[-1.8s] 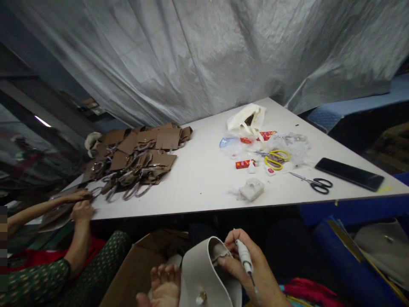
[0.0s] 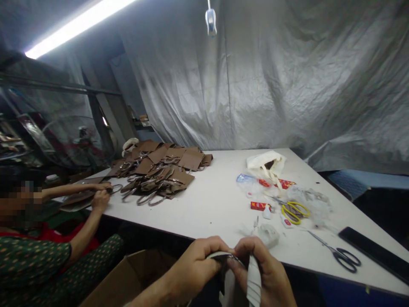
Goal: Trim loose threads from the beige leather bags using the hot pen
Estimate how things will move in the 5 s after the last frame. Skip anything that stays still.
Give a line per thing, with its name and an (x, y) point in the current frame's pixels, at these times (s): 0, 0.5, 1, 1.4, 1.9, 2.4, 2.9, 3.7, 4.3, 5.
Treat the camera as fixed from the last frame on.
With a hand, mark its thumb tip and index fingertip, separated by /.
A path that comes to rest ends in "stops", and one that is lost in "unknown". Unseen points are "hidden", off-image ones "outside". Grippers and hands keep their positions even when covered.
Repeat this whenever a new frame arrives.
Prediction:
white hot pen: (254, 275) (271, 274) (325, 253) (304, 248) (297, 239) (291, 236) (296, 238) (288, 246) (286, 246) (289, 238)
beige leather bag: (225, 280) (217, 278) (200, 253) (268, 280) (264, 267) (263, 262) (265, 264) (267, 269) (270, 271) (263, 267)
left hand: (224, 270)/(232, 268) (223, 257)/(220, 260) (215, 233)/(213, 241) (266, 265)/(265, 271) (263, 256)/(265, 261) (262, 250)/(263, 255) (263, 252)/(264, 256) (265, 256)/(265, 261) (266, 263)/(267, 265) (260, 255)/(260, 259)
right hand: (231, 260)/(237, 262) (252, 249)/(250, 253) (311, 234)/(295, 225) (284, 235)/(285, 244) (281, 232)/(281, 238) (275, 229)/(274, 235) (278, 231)/(278, 238) (274, 241)/(274, 254) (272, 242)/(278, 259) (274, 231)/(273, 236)

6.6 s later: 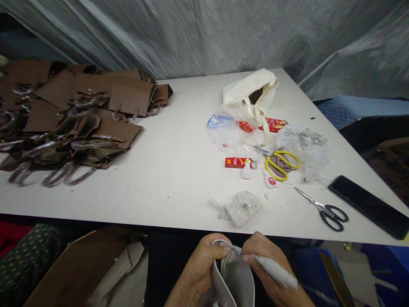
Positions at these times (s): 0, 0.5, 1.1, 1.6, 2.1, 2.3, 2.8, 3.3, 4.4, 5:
white hot pen: (272, 268) outside outside outside (176, 282) (178, 285) (189, 286) outside (207, 302) (304, 253)
beige leather bag: (231, 278) (223, 297) outside outside outside outside outside outside outside (241, 290)
left hand: (231, 250)/(228, 248) (223, 259)/(218, 255) outside outside outside outside outside outside (136, 288)/(140, 280) (232, 267)/(229, 264)
right hand: (244, 256)/(244, 266) (268, 290)/(256, 282) (221, 302)/(222, 296) (166, 306)/(158, 290) (174, 280)/(168, 283) (174, 286)/(167, 284) (170, 285)/(183, 278) outside (185, 283)/(189, 262) (276, 238)/(268, 232)

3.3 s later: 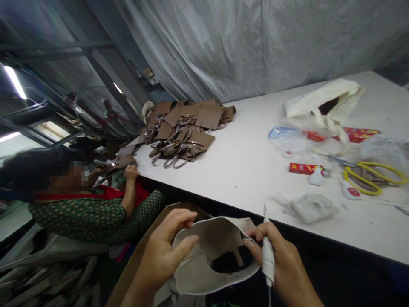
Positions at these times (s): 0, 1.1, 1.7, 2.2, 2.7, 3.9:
white hot pen: (268, 254) (287, 234) (399, 247) (366, 225) (360, 223) (357, 227)
beige leather bag: (214, 256) (234, 241) (313, 257) (316, 251) (317, 248) (327, 260)
left hand: (194, 235)/(194, 217) (241, 210)/(240, 210) (303, 237)/(299, 237) (307, 234)/(301, 234) (309, 231)/(303, 231) (320, 244)/(316, 244)
right hand: (247, 241)/(257, 247) (272, 216)/(269, 212) (357, 225)/(346, 224) (335, 210)/(328, 216) (331, 210)/(324, 213) (334, 220)/(331, 239)

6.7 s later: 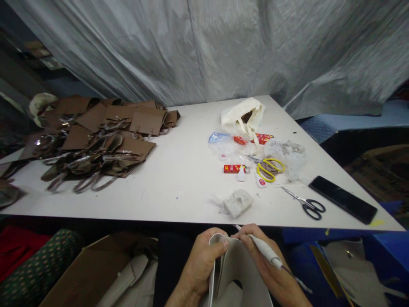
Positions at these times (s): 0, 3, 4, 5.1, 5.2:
white hot pen: (263, 248) hidden outside outside outside
left hand: (231, 242)/(226, 242) outside unknown

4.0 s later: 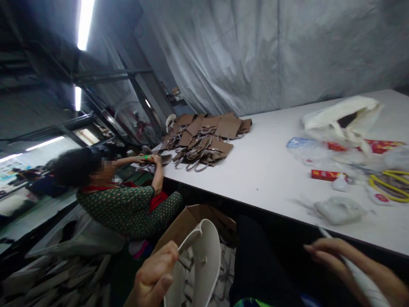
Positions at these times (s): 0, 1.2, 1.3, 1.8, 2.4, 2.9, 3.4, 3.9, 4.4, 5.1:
white hot pen: (358, 275) (390, 303) (389, 302) (366, 271) outside (399, 218) (390, 214) (380, 217) (379, 220) outside
beige leather bag: (195, 266) (324, 291) (321, 289) (335, 270) (337, 251) (343, 243) (340, 241) (341, 244) (348, 247) (339, 242)
right hand: (304, 263)/(304, 248) (332, 284)/(345, 286) (330, 281)/(342, 287) (329, 245)/(333, 254) (387, 221)/(365, 217) (367, 204)/(359, 211) (358, 202)/(352, 209) (358, 208)/(350, 222) (354, 212)/(352, 230) (375, 207)/(365, 215)

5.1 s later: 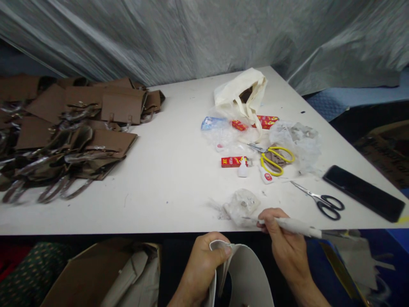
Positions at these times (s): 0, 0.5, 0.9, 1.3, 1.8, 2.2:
white hot pen: (293, 225) (272, 227) (273, 226) (269, 230) (268, 244) (294, 304)
beige leather bag: (242, 276) (239, 275) (238, 275) (237, 278) (237, 281) (238, 299)
left hand: (233, 250)/(229, 253) (232, 246)/(227, 247) (233, 247)/(228, 247) (233, 249)/(231, 248) (232, 249)/(229, 249) (228, 261)/(226, 258)
right hand: (266, 217)/(260, 226) (250, 217)/(247, 223) (256, 221)/(252, 235) (250, 228)/(249, 244) (242, 243)/(243, 256) (255, 292)/(242, 278)

